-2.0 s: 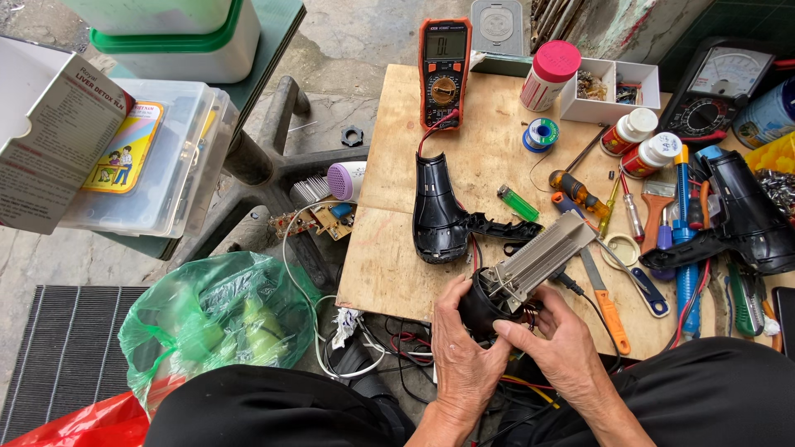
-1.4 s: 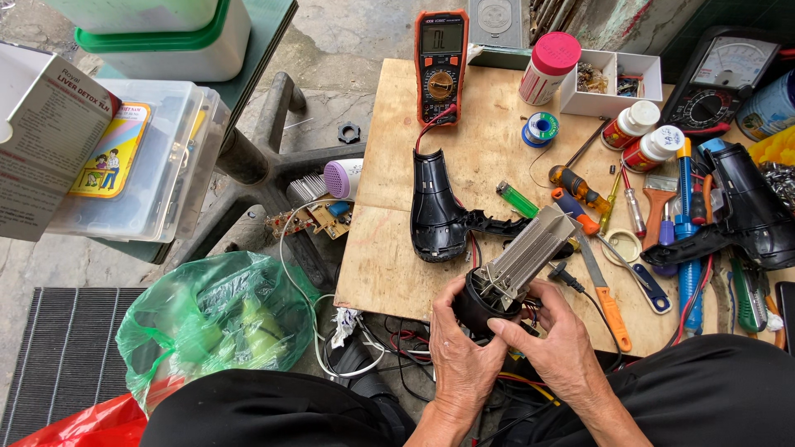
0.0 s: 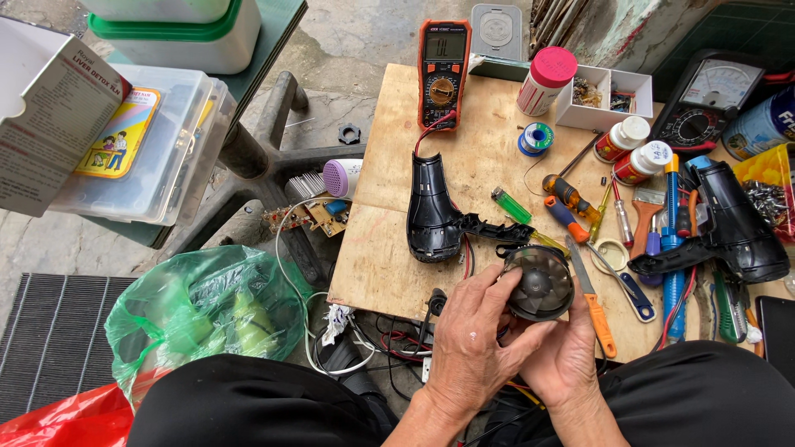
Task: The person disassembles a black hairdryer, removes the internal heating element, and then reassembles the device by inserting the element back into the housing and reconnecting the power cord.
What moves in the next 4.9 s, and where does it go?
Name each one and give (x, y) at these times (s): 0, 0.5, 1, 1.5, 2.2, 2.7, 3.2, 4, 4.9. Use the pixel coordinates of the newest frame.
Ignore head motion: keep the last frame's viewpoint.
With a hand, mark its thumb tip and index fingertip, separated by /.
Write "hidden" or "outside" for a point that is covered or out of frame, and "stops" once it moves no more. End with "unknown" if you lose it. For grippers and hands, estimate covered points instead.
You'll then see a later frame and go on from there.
left hand: (548, 321)/(517, 272) (541, 317)/(524, 270) (540, 317)/(522, 271) (537, 313)/(509, 273) (535, 314)/(509, 268) (546, 310)/(502, 261) (541, 328)/(505, 303) (542, 346)/(512, 303) (490, 302)/(481, 276)
right hand: (573, 282)/(527, 270) (569, 282)/(524, 273) (564, 281)/(519, 269) (563, 279)/(515, 274) (557, 280)/(511, 277) (550, 279)/(510, 271) (553, 279)/(507, 277) (553, 279)/(511, 269) (527, 290)/(503, 275)

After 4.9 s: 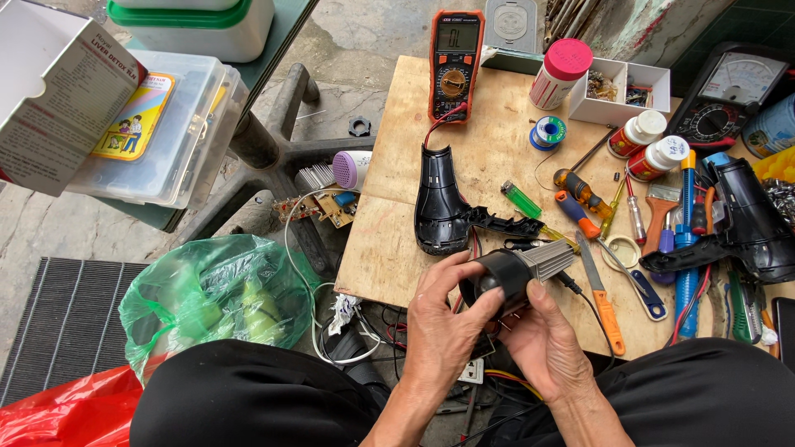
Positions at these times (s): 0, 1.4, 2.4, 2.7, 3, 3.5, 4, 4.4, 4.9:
left hand: (497, 295)/(488, 269) (440, 290)/(456, 275) (439, 291)/(455, 281) (439, 291)/(458, 281) (438, 293)/(453, 281) (439, 291)/(450, 282) (433, 286)/(457, 281) (435, 277)/(454, 271) (451, 278)/(463, 280)
right hand: (535, 285)/(511, 270) (466, 324)/(489, 288) (466, 325)/(491, 285) (468, 325)/(492, 284) (467, 325)/(490, 287) (467, 324)/(489, 290) (462, 328)/(491, 288) (458, 329)/(496, 278) (528, 344)/(552, 291)

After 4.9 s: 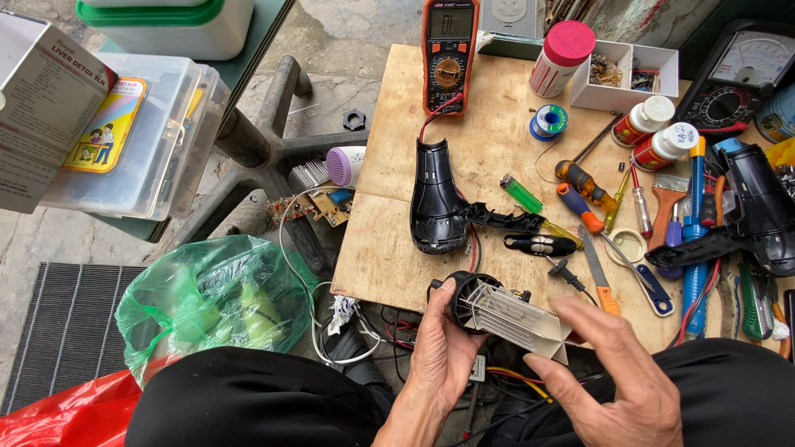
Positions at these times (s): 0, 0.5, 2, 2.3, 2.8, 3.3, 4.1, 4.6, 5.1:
left hand: (452, 282)/(465, 283) (445, 281)/(468, 286) (446, 279)/(466, 285) (442, 278)/(458, 277) (451, 282)/(448, 276) (497, 315)/(469, 256) (552, 310)/(501, 268) (557, 316)/(504, 270) (554, 319)/(503, 276)
right hand: (531, 356)/(556, 300) (471, 336)/(517, 301) (460, 341)/(510, 298) (507, 356)/(540, 296) (573, 357)/(597, 308) (651, 293)/(656, 258) (595, 204)/(586, 182) (600, 198)/(594, 180) (594, 204)/(592, 182)

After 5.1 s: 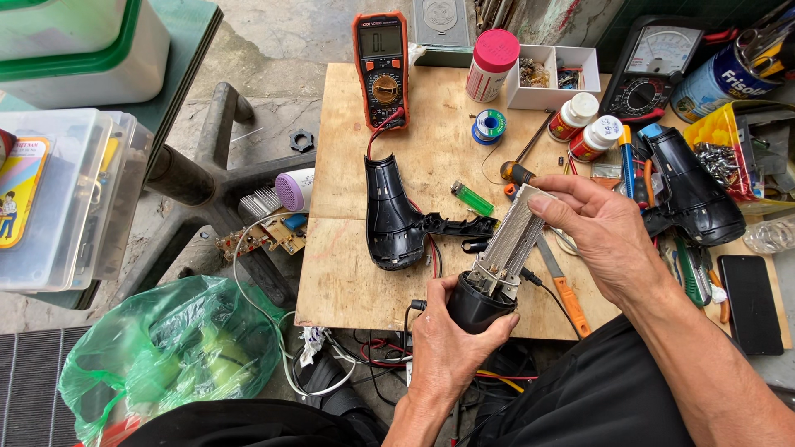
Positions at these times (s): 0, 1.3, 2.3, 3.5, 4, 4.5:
left hand: (513, 321)/(461, 283) (510, 325)/(463, 287) (493, 309)/(471, 284) (501, 315)/(452, 270) stops
right hand: (533, 205)/(529, 183) (553, 182)/(539, 183) (535, 171)/(530, 191) (557, 179)/(544, 184) stops

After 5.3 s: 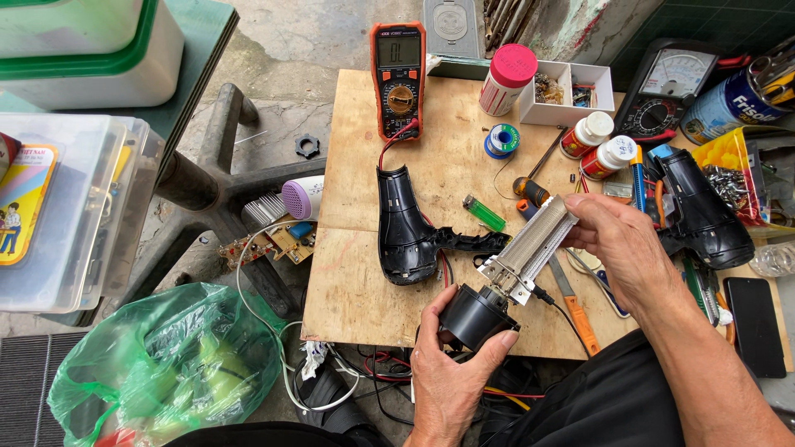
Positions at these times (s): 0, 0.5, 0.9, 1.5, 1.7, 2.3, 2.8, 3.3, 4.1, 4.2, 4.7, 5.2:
right hand: (572, 203)/(558, 209) (571, 201)/(555, 207) (569, 202)/(553, 206) (567, 202)/(554, 209) (569, 199)/(555, 207) (566, 193)/(548, 198) (542, 209)/(539, 199) (538, 216)/(531, 202) (544, 216)/(536, 198) (542, 214)/(536, 196) (538, 211)/(533, 205) (539, 211)/(527, 210)

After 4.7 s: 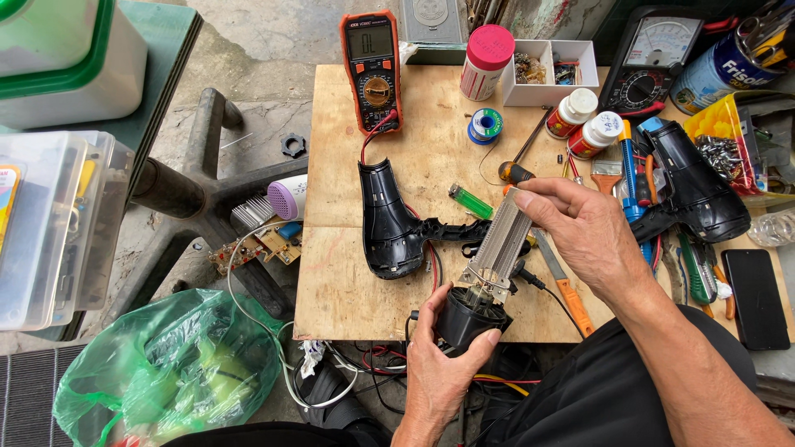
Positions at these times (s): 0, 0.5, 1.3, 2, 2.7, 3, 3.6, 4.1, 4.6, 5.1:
left hand: (493, 335)/(453, 287) (489, 336)/(446, 284) (489, 334)/(439, 282) (476, 325)/(447, 285) (477, 322)/(458, 294) (479, 325)/(459, 292) (474, 324)/(452, 289) (460, 315)/(451, 291) stops
right hand: (518, 201)/(515, 194) (520, 201)/(509, 199) (534, 200)/(517, 193) (504, 205)/(505, 201) (500, 206)/(511, 209) (502, 209)/(511, 217) (499, 213)/(506, 218) (513, 195)/(522, 227) (504, 199)/(504, 215) (501, 203)/(497, 214)

